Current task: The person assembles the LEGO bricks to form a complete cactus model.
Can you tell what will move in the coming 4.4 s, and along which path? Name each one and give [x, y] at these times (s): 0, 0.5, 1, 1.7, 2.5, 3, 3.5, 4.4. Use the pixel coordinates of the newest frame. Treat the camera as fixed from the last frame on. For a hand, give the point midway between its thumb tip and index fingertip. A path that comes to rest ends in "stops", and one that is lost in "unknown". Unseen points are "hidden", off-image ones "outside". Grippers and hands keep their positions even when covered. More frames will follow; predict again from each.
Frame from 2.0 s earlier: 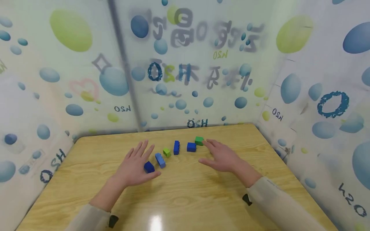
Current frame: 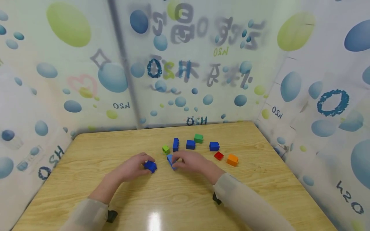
dark blue square brick: [150, 166] [155, 166] [158, 167] [170, 166] [181, 168] [181, 171] stops
light blue long brick: [172, 161] [173, 162] [174, 163] [192, 161] [194, 161] [185, 164] stops
left hand: [150, 168] [155, 168] [158, 169] [169, 168] [176, 168] [176, 167] [176, 168] [175, 164]
right hand: [170, 166] [167, 159] [172, 165] [190, 165] [191, 162] [182, 163] stops

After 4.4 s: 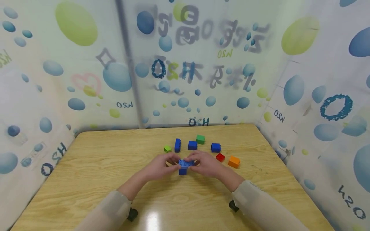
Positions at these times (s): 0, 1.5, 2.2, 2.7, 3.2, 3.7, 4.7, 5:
lime green square brick: [168, 150] [168, 150] [168, 150] [168, 150] [168, 148] [166, 149] [169, 151] [176, 154]
left hand: [178, 164] [177, 165] [177, 165] [165, 152] [165, 147] [165, 149] [167, 152] [174, 156]

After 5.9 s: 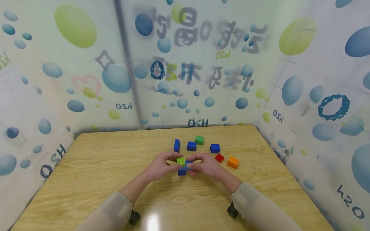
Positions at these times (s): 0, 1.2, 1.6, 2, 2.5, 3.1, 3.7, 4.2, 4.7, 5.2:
left hand: [179, 161] [181, 161] [181, 161] [181, 161] [181, 161] [181, 162] [179, 157] [172, 146] [177, 145] [173, 147]

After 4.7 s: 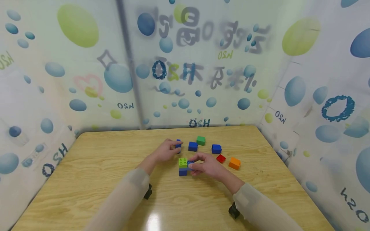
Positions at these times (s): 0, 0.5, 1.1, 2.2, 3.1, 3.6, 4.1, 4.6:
dark blue long brick: [178, 145] [173, 145] [169, 147] [167, 147] [174, 156] [178, 159] stops
left hand: [178, 145] [175, 147] [168, 148] [166, 144] [176, 156] [180, 158] stops

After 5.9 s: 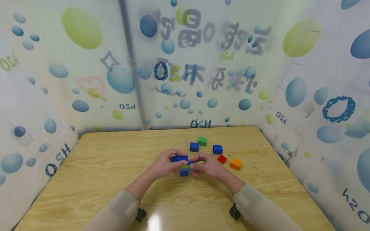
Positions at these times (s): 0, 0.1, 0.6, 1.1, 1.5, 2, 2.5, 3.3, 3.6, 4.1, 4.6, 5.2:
dark blue square brick: [194, 147] [194, 147] [194, 147] [194, 147] [194, 147] [194, 147] [194, 147] [196, 147] [193, 148] [182, 145] [173, 142] [171, 144]
left hand: [184, 160] [184, 160] [184, 160] [184, 159] [181, 153] [176, 144] [183, 141] [193, 147] [190, 147] [179, 143] [172, 142] [170, 142]

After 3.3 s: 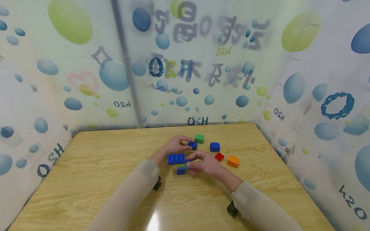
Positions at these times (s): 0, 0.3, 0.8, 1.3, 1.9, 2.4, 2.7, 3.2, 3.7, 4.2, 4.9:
dark blue square brick: [193, 146] [190, 146] [178, 143] [169, 141] [166, 143] [167, 150] [167, 152] stops
left hand: [190, 145] [187, 145] [176, 142] [168, 141] [166, 141] [168, 148] [168, 151] stops

